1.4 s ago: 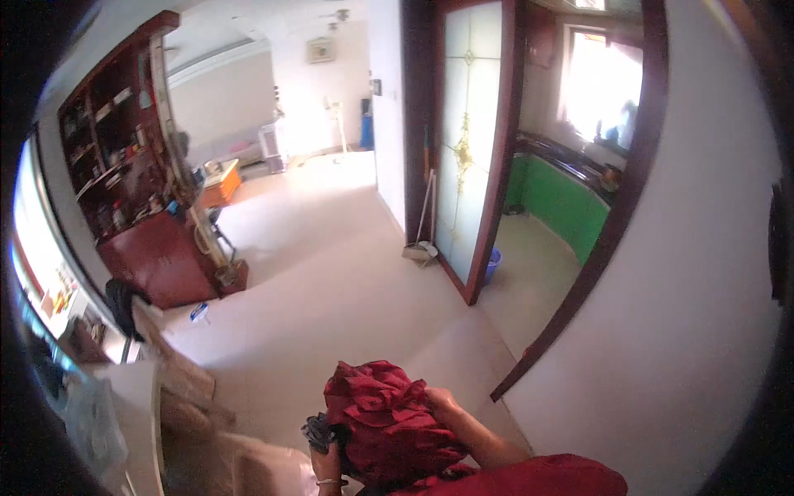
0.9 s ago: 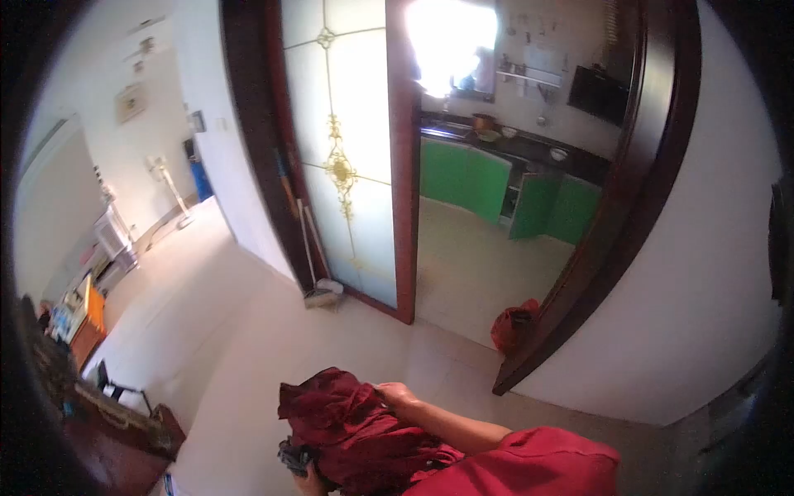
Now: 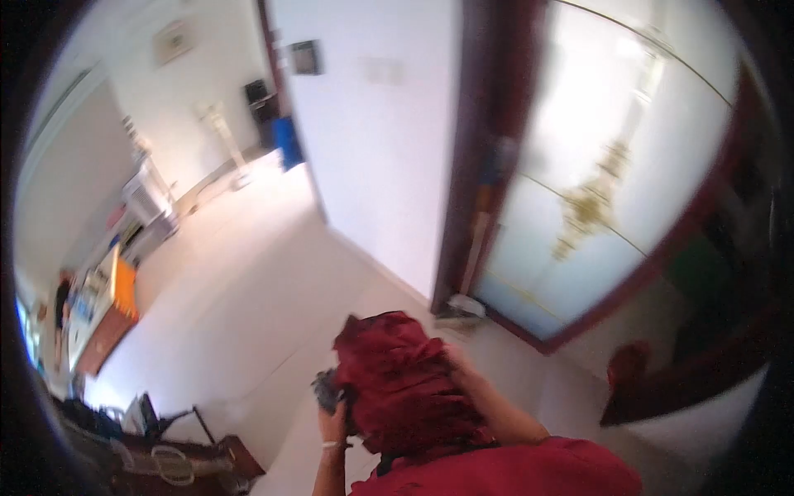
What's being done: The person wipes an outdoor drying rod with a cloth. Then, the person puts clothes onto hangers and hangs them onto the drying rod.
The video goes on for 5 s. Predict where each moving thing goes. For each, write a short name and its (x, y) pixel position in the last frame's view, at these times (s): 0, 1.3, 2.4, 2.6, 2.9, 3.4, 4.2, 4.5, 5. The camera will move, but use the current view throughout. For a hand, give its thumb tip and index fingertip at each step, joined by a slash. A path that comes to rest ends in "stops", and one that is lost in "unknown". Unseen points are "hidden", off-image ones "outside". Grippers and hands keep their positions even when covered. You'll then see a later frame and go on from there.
dark red shirt: (399, 382) (231, 186) (272, 103) (282, 91) (304, 79) (338, 66) (393, 56) (410, 55) (447, 55)
bunch of grey-blue socks: (326, 391) (203, 195) (255, 105) (267, 94) (294, 80) (325, 67) (384, 54) (402, 52) (441, 52)
left hand: (343, 403)/(334, 391) (207, 193)/(206, 196) (259, 103)/(258, 106) (269, 92)/(269, 95) (295, 79)/(295, 82) (328, 66)/(328, 68) (384, 55)/(385, 55) (403, 52)/(403, 53) (441, 52)/(441, 53)
right hand: (426, 350)/(421, 351) (250, 172)/(249, 174) (286, 99)/(284, 100) (293, 85)/(292, 87) (316, 74)/(314, 75) (348, 62)/(346, 63) (401, 56)/(400, 56) (419, 55)/(419, 55) (454, 56)/(454, 56)

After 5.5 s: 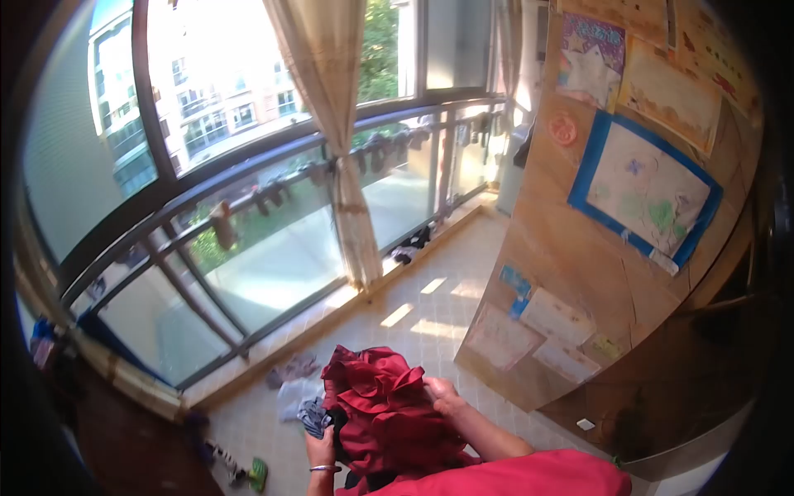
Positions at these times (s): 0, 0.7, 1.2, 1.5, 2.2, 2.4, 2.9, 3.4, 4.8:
dark red shirt: (385, 409) (403, 243) (444, 198) (483, 198) (553, 181) (570, 189) (602, 209) (621, 222) hidden
bunch of grey-blue socks: (314, 417) (356, 236) (413, 180) (458, 176) (538, 167) (557, 172) (592, 189) (610, 204) (512, 132)
left hand: (331, 427)/(319, 415) (363, 243)/(360, 238) (416, 185)/(416, 183) (460, 179)/(460, 179) (539, 168)/(539, 171) (557, 174)/(557, 176) (593, 191)/(592, 192) (611, 204)/(609, 206) (518, 132)/(514, 133)
right hand: (418, 380)/(414, 382) (428, 231)/(426, 232) (467, 201)/(465, 202) (502, 209)/(500, 210) (567, 189)/(566, 188) (583, 201)/(581, 200) (614, 224)/(613, 224) (628, 236)/(627, 237) (523, 133)/(521, 131)

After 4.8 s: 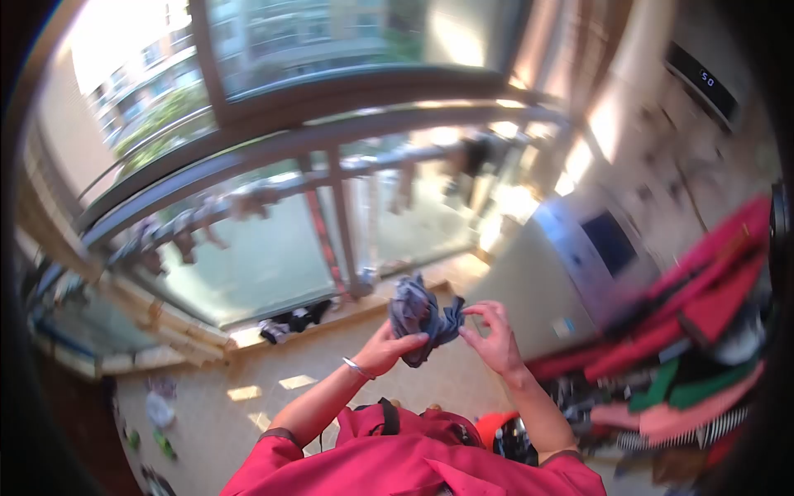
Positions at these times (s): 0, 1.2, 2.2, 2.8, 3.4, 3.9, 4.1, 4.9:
bunch of grey-blue socks: (422, 316) (109, 256) (72, 235) (76, 214) (76, 212) (73, 210) (77, 215) (68, 196)
grey sock: hidden hidden (111, 182) (103, 202) stops
light blue-grey sock: hidden hidden hidden hidden hidden hidden (82, 170) (99, 177)
left hand: (426, 339)/(431, 316) (120, 260)/(120, 251) (74, 234)/(75, 232) (74, 213)/(74, 214) (77, 212)/(77, 212) (79, 214)/(74, 209) (79, 217)/(76, 210) (66, 200)/(66, 196)
right hand: (464, 331)/(468, 314) (121, 232)/(120, 234) (99, 181)/(101, 179) (82, 205)/(87, 204) (104, 195)/(106, 193) (77, 195)/(82, 197) (78, 160)/(78, 164) (76, 199)/(83, 201)

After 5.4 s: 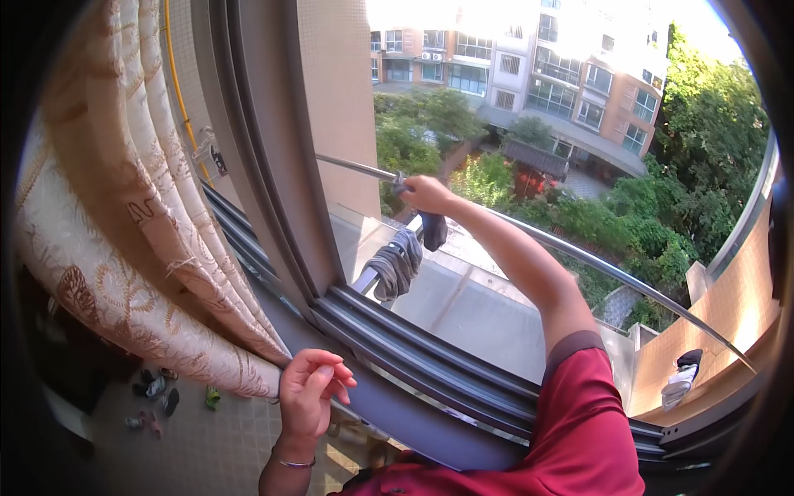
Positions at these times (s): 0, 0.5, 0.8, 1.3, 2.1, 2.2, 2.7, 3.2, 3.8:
bunch of grey-blue socks: (431, 226) (419, 229) (413, 231) hidden hidden hidden hidden hidden hidden
left hand: (327, 365)/(333, 359) (311, 421)/(317, 416) (314, 437)/(321, 431) (354, 463)/(362, 463) unknown
right hand: (404, 199)/(406, 198) (393, 255)/(382, 256) (386, 265)/(369, 257) (415, 322)/(396, 297) unknown

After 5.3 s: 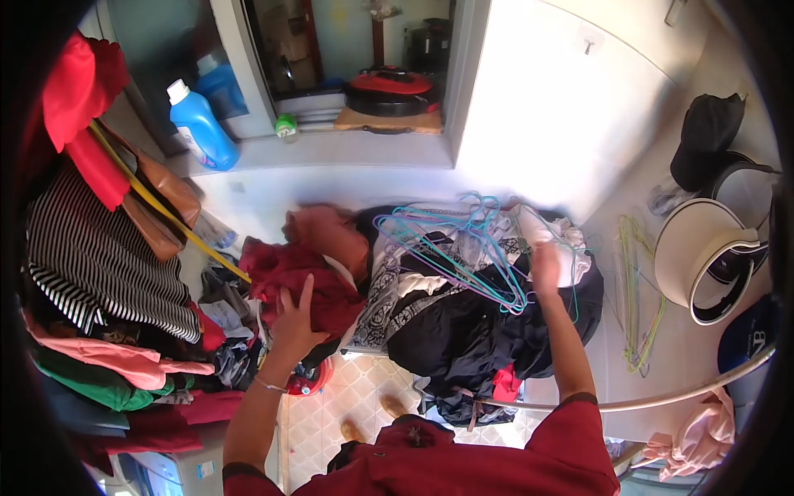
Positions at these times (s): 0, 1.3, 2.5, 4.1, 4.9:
dark red shirt: (301, 285) (172, 365) outside outside outside
light blue hanger: (556, 263) (439, 200) hidden hidden outside
left hand: (324, 335)/(308, 280) (147, 402)/(147, 397) unknown
right hand: (535, 253)/(540, 246) (453, 278)/(449, 262) unknown

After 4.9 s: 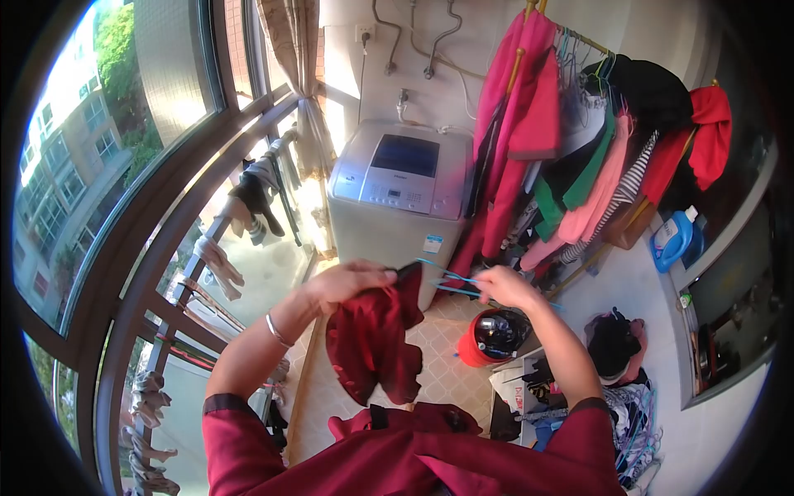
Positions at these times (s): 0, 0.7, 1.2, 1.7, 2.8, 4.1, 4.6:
dark red shirt: (375, 335) (366, 311) (403, 294) (396, 305) (359, 298) (386, 275) (381, 278)
light blue hanger: (465, 283) (460, 271) (484, 259) (425, 237) (378, 246) (336, 205) (330, 200)
left hand: (390, 277)/(394, 289) (397, 270)/(401, 257) (417, 233)/(421, 221) (367, 201)/(371, 190) (312, 202)/(320, 191) (303, 234)/(305, 225) (290, 226)/(293, 215)
right hand: (477, 286)/(475, 289) (490, 276)/(476, 270) (447, 284)/(441, 271) (441, 326)/(427, 314) (419, 304)/(417, 301) (473, 274)/(462, 268) (472, 264)/(471, 260)

